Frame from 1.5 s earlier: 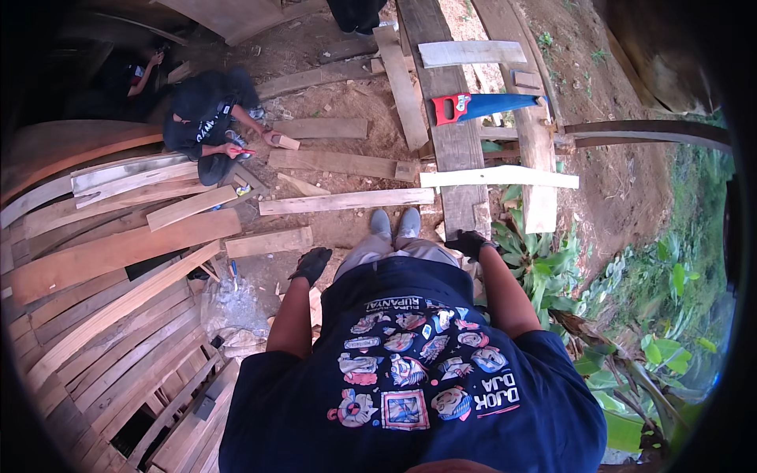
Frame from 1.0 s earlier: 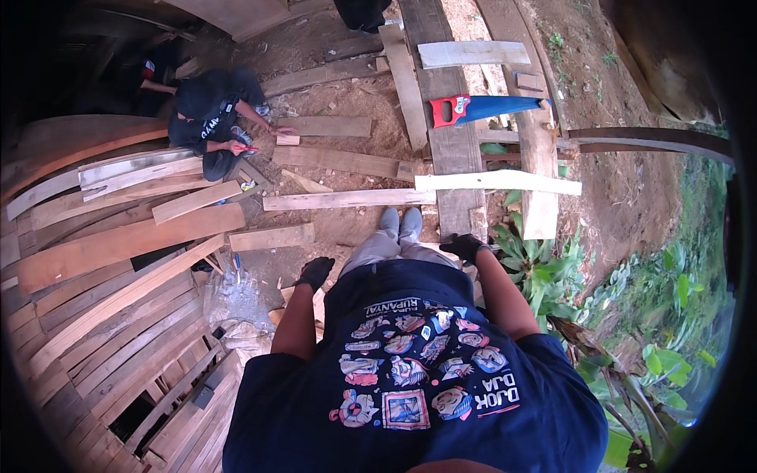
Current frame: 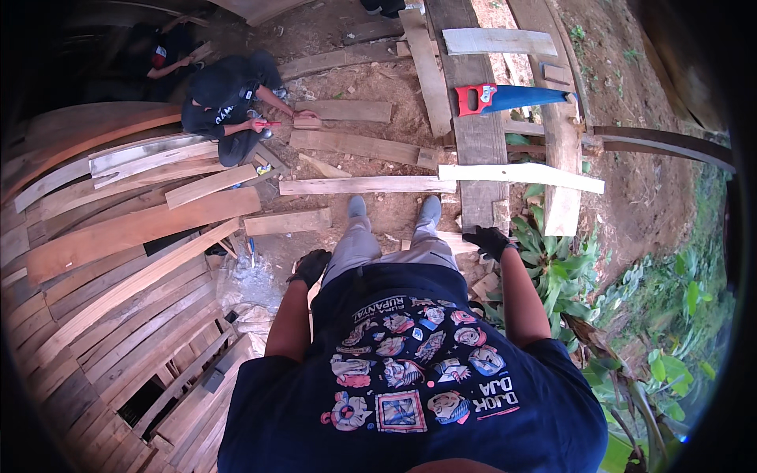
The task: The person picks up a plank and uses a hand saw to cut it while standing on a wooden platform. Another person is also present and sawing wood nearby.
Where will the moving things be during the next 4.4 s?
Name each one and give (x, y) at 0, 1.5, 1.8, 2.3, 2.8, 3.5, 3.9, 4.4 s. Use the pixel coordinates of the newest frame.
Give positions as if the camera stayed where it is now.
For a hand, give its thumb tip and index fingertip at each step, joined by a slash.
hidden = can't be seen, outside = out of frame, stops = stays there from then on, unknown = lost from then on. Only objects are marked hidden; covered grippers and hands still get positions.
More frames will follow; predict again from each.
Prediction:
left hand: (330, 256)/(326, 259) (302, 248)/(305, 246) (290, 232)/(291, 235) (296, 263)/(298, 263) (277, 252)/(278, 253) (274, 255)/(274, 253) (263, 242)/(266, 243) (263, 249)/(267, 251)
right hand: (464, 237)/(472, 234) (462, 233)/(476, 244) (458, 233)/(481, 237) (456, 236)/(483, 231) (461, 233)/(486, 231) (413, 247)/(425, 256) (402, 238)/(413, 244) (394, 261)/(406, 273)

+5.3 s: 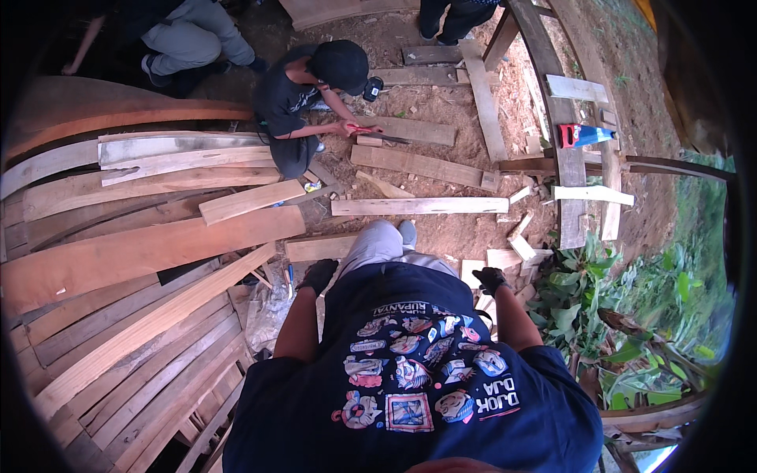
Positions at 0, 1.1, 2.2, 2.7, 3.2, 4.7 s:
left hand: (334, 265)/(336, 268) (315, 274)/(315, 274) (281, 252)/(298, 253) (285, 252)/(302, 255) (289, 244)/(309, 253) (289, 283)/(307, 297)
right hand: (473, 270)/(477, 279) (459, 271)/(464, 278) (514, 243)/(501, 238) (509, 255)/(503, 247) (537, 238)/(515, 240) (497, 206)/(491, 218)

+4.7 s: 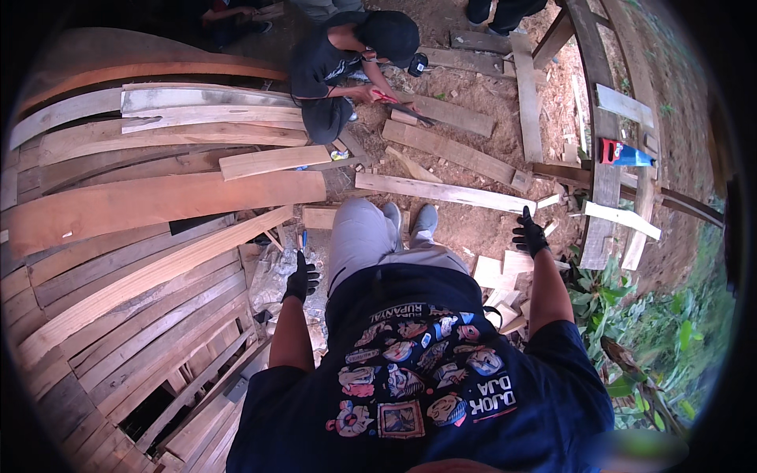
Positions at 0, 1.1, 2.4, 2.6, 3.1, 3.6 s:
long wooden plank with nail holes: (447, 193) (447, 193) (423, 193) (445, 155) (539, 89) (537, 56)
left hand: (299, 251)/(315, 267) (313, 236)/(297, 230) (335, 221)/(317, 210) (375, 205)/(353, 180) (519, 167)/(518, 143) (505, 107)/(500, 77)
right hand: (525, 208)/(516, 219) (452, 201)/(454, 193) (460, 213)/(461, 207) (472, 204)/(478, 197) (497, 190)/(506, 181) (505, 282)/(516, 282)

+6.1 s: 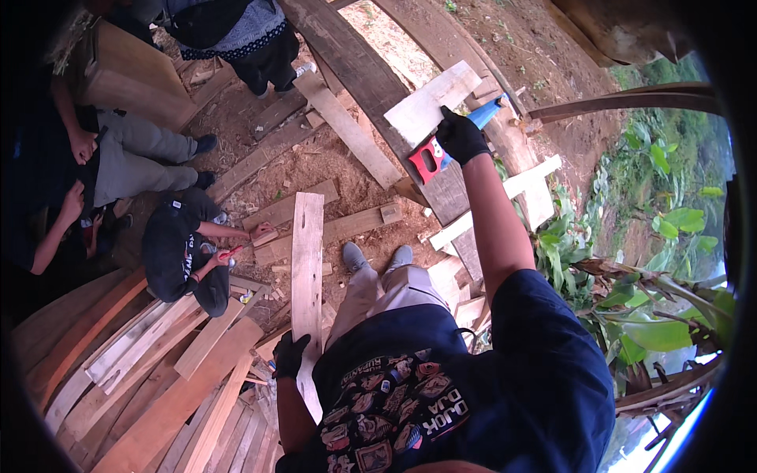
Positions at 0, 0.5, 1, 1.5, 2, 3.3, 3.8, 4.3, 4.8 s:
long wooden plank with nail holes: (306, 302) (307, 283) (321, 295) (325, 285) (314, 279) (304, 241) (287, 255) (294, 244) (303, 238)
short wide pale board: (433, 102) (531, 229) (507, 205) (516, 212) (518, 210) (521, 216) stops
narrow pale wavy-edged plank: (503, 195) (503, 195) (503, 195) (503, 195) (503, 195) (503, 195) (506, 192) (511, 212) (528, 214)
left hand: (308, 335)/(299, 330) (303, 315)/(292, 307) (328, 323)/(310, 316) (332, 319)/(315, 314) (320, 307)/(307, 301) (300, 274)/(288, 262) (284, 295)/(278, 288) (287, 285)/(278, 279) (290, 273)/(281, 265)
right hand: (447, 117)/(442, 115) (523, 237)/(523, 235) (507, 225)/(506, 219) (511, 215)/(514, 222) (523, 212)/(515, 217) (433, 247)/(467, 230) (434, 219)/(442, 232) (465, 229)/(463, 229) (488, 264)/(489, 267)

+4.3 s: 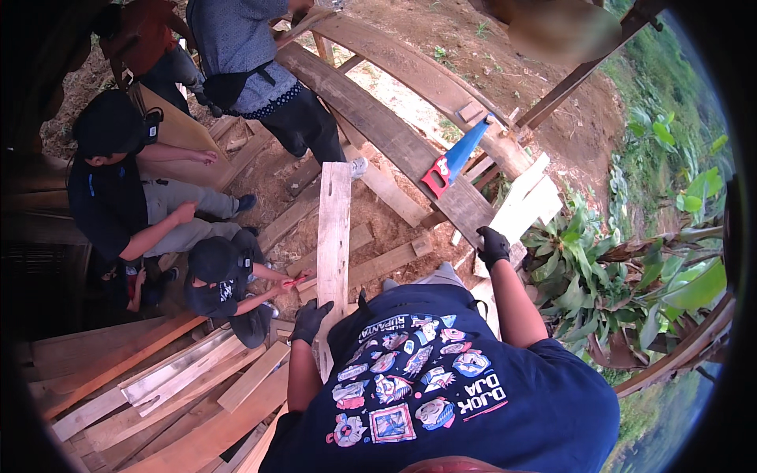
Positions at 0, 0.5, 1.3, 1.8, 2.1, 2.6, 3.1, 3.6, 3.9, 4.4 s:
long wooden plank with nail holes: (332, 270) (340, 267) (330, 304) (336, 302) (340, 299) (367, 354) (399, 368) (393, 368) (389, 362) (372, 340)
narrow pale wavy-edged plank: (512, 207) (530, 207) (520, 207) (530, 208) (534, 207) hidden hidden hidden hidden hidden
left hand: (329, 305)/(321, 304) (331, 297)/(322, 294) (343, 329)/(330, 331) (347, 328)/(339, 335) (350, 325)/(338, 330) (365, 336)/(355, 336) (394, 355)/(387, 361) (391, 362)/(386, 368) (386, 355)/(379, 361) (375, 338)/(362, 338)
right hand: (476, 231)/(476, 234) (506, 261)/(509, 265) (498, 253)/(497, 258) (492, 244)/(490, 251) (498, 246)/(494, 252) (493, 219)/(493, 224) (457, 212)/(459, 215) (447, 214)/(449, 216) (447, 215)/(448, 216) (403, 219)/(388, 203)

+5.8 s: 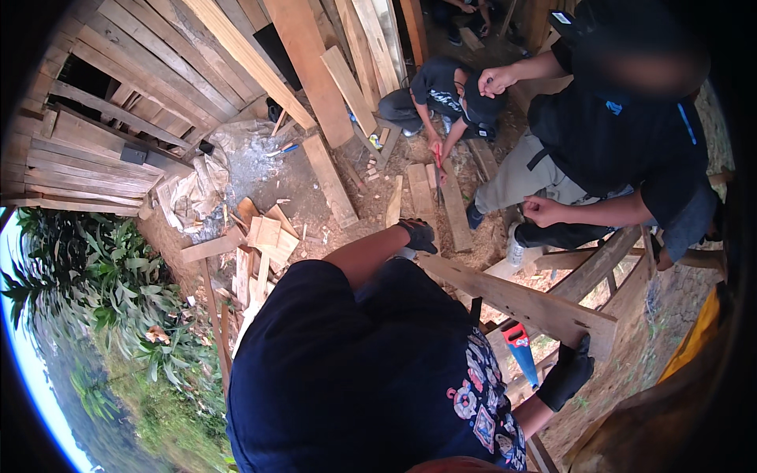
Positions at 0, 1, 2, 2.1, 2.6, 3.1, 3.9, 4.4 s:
long wooden plank with nail holes: (491, 290) (503, 299) (510, 313) (511, 313) (511, 313) (515, 317) (509, 375) (487, 339)
left hand: (438, 257)/(431, 245) (348, 252)/(337, 260) (331, 271)/(324, 271) (327, 270)/(326, 271) (349, 270)/(336, 266) (389, 252)/(381, 247) (481, 302)/(492, 284) (479, 284)/(474, 266)
right hand: (587, 339)/(575, 344) (548, 314)/(550, 311) (523, 333)/(530, 332) (523, 333)/(530, 331) (522, 334)/(530, 335) (532, 344)/(538, 349) (530, 450)/(528, 445) (504, 428)/(501, 417)

